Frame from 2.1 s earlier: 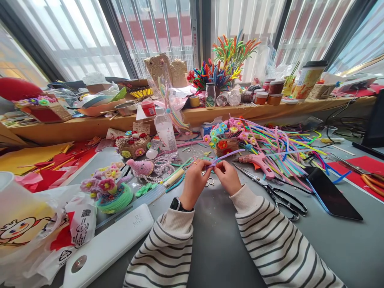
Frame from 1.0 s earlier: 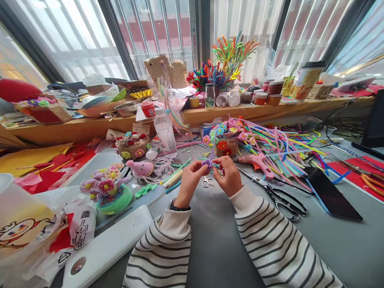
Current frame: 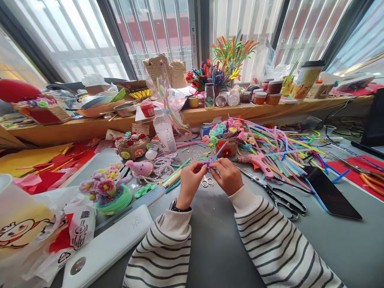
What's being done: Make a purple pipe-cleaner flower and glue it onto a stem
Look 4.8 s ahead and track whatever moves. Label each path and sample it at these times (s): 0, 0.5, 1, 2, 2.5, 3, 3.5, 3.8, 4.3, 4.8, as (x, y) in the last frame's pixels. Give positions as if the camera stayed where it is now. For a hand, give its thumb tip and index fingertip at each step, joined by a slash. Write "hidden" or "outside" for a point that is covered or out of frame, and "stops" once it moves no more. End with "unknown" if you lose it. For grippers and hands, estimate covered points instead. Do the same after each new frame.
left hand: (208, 165)/(208, 165) (211, 170)/(216, 163) (211, 167)/(210, 164) (212, 168)/(212, 166) (210, 165)/(207, 164) (212, 167)/(211, 162) (212, 169)/(210, 164) stops
right hand: (212, 168)/(209, 167) (213, 166)/(215, 171) (213, 166)/(215, 169) (214, 166)/(212, 166) (217, 158)/(214, 163) (214, 163)/(214, 171) (214, 164)/(213, 169) (213, 165)/(212, 163) (214, 166)/(209, 164) (213, 165)/(213, 155)

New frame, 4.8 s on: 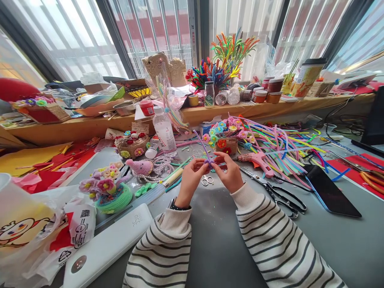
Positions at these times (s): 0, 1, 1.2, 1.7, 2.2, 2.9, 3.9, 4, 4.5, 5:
purple pipe-cleaner flower: (209, 162) (208, 164) (209, 164) (206, 163) (207, 163) (205, 163) (217, 169) (216, 168) (214, 167) (211, 168)
left hand: (210, 164)/(208, 162) (210, 165)/(209, 163) (211, 168)/(211, 164) (208, 164)/(206, 162) (209, 166)/(206, 159) (208, 164)/(203, 160) (206, 158)/(215, 163) (200, 155)/(217, 161) (196, 154)/(218, 162) (201, 156)/(216, 168)
right hand: (213, 164)/(213, 154) (213, 164)/(211, 167) (214, 163)/(213, 167) (212, 164)/(211, 165) (212, 167)/(211, 167) (213, 165)/(211, 166) (218, 160)/(217, 162) (219, 159)/(219, 160) (218, 160)/(217, 160) (216, 161)/(218, 163)

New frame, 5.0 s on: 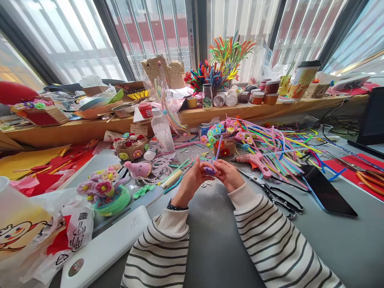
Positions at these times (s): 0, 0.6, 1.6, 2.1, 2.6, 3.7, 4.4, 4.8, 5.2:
purple pipe-cleaner flower: (209, 170) (206, 173) (209, 175) (191, 164) (194, 162) (192, 159) (198, 158) stops
small silver scissors: hidden hidden hidden (202, 179) (206, 177) (209, 163) (208, 167) (205, 169) (205, 169)
left hand: (199, 157)/(214, 170) (203, 160)/(216, 178) (209, 162)/(212, 182) (189, 157)/(196, 158) (191, 157)/(197, 152) (194, 158)/(192, 149) (200, 161)/(198, 155) (197, 159)/(195, 156) (197, 160)/(196, 158)
right hand: (214, 162)/(216, 164) (212, 164)/(215, 169) (210, 163)/(213, 169) (203, 179)/(208, 180) (213, 180)/(212, 177) (205, 168)/(211, 174) (200, 174)/(212, 176) (197, 179)/(209, 178) (198, 178)/(211, 179)

